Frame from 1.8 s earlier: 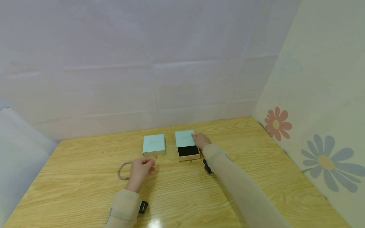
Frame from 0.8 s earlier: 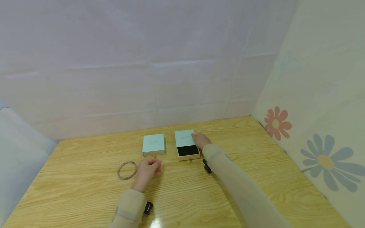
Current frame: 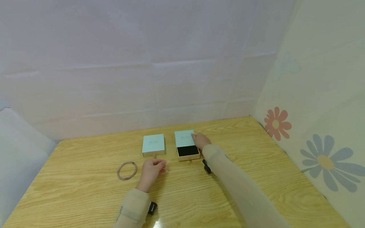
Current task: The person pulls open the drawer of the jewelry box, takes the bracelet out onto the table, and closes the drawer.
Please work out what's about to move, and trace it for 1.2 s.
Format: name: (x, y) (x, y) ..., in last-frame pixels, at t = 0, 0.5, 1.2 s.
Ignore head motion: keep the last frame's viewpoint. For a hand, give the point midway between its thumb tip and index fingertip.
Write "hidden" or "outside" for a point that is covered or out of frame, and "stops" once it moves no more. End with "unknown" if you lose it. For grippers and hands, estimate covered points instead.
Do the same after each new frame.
left hand: (169, 162) (173, 162) (177, 161)

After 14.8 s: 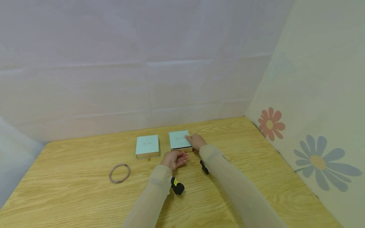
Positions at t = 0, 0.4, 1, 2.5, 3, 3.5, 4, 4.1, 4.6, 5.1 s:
left hand: (187, 152) (187, 151) (186, 150) (187, 150) (187, 150) (184, 151) (177, 153) (175, 153) (167, 151) (156, 150)
right hand: (190, 142) (190, 141) (191, 142) (190, 139) (190, 139) (190, 138) (193, 139) (194, 139) (198, 138) (196, 137)

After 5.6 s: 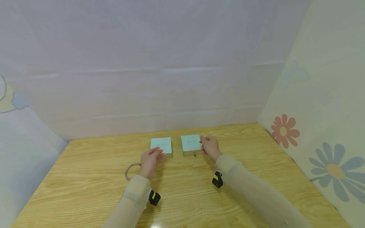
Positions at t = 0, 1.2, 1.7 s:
left hand: (163, 149) (158, 155) (159, 159)
right hand: (204, 140) (184, 142) (178, 144)

